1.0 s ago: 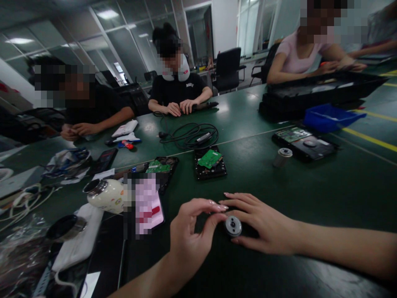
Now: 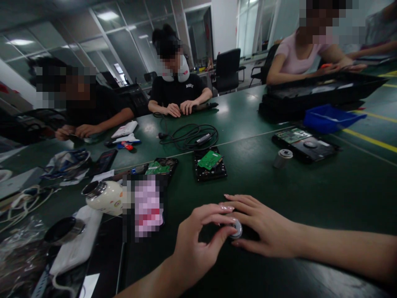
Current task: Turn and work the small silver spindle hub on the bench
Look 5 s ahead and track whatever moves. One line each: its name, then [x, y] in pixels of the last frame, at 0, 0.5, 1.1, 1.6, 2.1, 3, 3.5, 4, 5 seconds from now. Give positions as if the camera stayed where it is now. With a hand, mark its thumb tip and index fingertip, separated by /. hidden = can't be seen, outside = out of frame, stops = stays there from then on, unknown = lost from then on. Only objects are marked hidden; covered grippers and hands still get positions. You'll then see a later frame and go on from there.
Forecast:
left hand: [229, 228]/[226, 215] [232, 233]/[228, 207] [233, 228]/[234, 220] [211, 203]/[211, 195] [226, 220]/[225, 216] [226, 235]/[239, 221] [228, 231]/[234, 221] [227, 231]/[233, 222] [208, 202]/[210, 196]

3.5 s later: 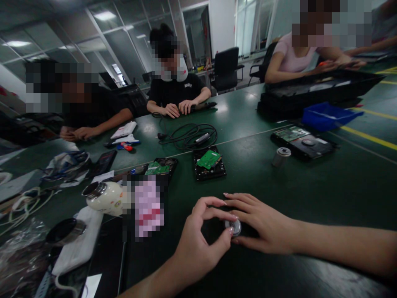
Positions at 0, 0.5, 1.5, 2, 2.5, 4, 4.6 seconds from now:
left hand: [228, 229]/[233, 219] [226, 228]/[232, 220] [208, 201]/[209, 195] [205, 203]/[203, 193] [207, 203]/[205, 192] [216, 223]/[220, 235] [227, 227]/[238, 224]

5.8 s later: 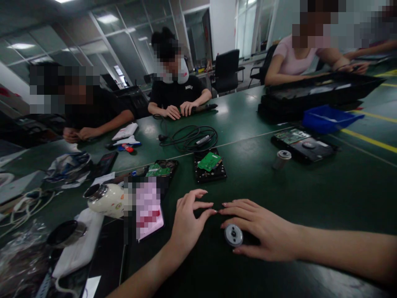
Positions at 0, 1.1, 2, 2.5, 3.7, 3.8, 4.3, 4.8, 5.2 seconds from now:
left hand: [212, 209]/[210, 199] [236, 240]/[230, 222] [242, 239]/[233, 221] unknown
right hand: [238, 256]/[222, 228] [238, 254]/[223, 228] [230, 251]/[234, 230] outside unknown

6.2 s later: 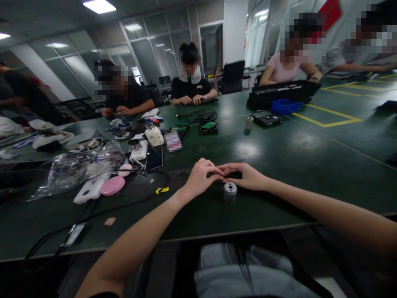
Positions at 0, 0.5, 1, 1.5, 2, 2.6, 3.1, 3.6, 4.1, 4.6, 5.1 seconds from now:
left hand: [222, 177]/[223, 176] [225, 178]/[229, 177] [234, 200]/[235, 180] [235, 207]/[237, 192] [236, 207]/[233, 196] [236, 208]/[234, 194] [235, 208]/[237, 193] [236, 208]/[236, 193] [236, 207]/[232, 196] [236, 208]/[236, 193] [236, 208]/[235, 193]
right hand: [225, 182]/[216, 172] [225, 184]/[218, 173] [236, 176]/[228, 167] [235, 173]/[232, 168] [234, 191]/[228, 187] [234, 187]/[229, 177] [243, 175]/[237, 165] [241, 173]/[238, 171] [232, 188]/[227, 185] [236, 192]/[225, 185] [232, 187]/[229, 187]

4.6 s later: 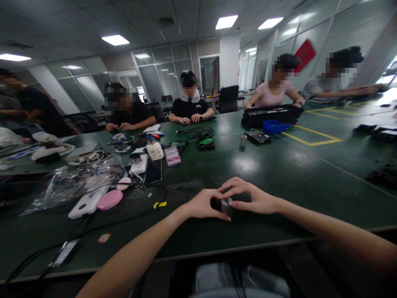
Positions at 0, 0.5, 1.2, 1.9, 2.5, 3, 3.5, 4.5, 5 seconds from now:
right hand: [231, 206]/[221, 199] [228, 201]/[225, 201] [244, 191]/[238, 185] [230, 201]/[226, 199] [229, 200]/[224, 199] [235, 208]/[222, 198] [232, 203]/[224, 199] [237, 186]/[235, 183] [244, 191]/[241, 187]

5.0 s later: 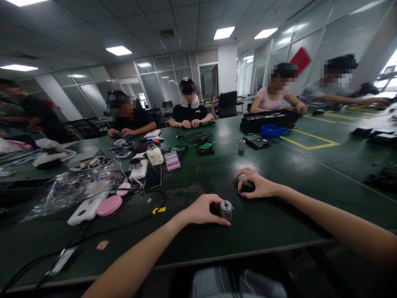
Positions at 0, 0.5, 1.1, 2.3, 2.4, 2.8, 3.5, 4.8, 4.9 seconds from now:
right hand: [242, 196]/[240, 192] [235, 199]/[234, 194] [229, 207]/[228, 201] [230, 206]/[231, 202] [230, 206]/[230, 201] [229, 206]/[224, 202] [229, 206]/[223, 203] [226, 207]/[217, 194] [225, 207]/[217, 194]

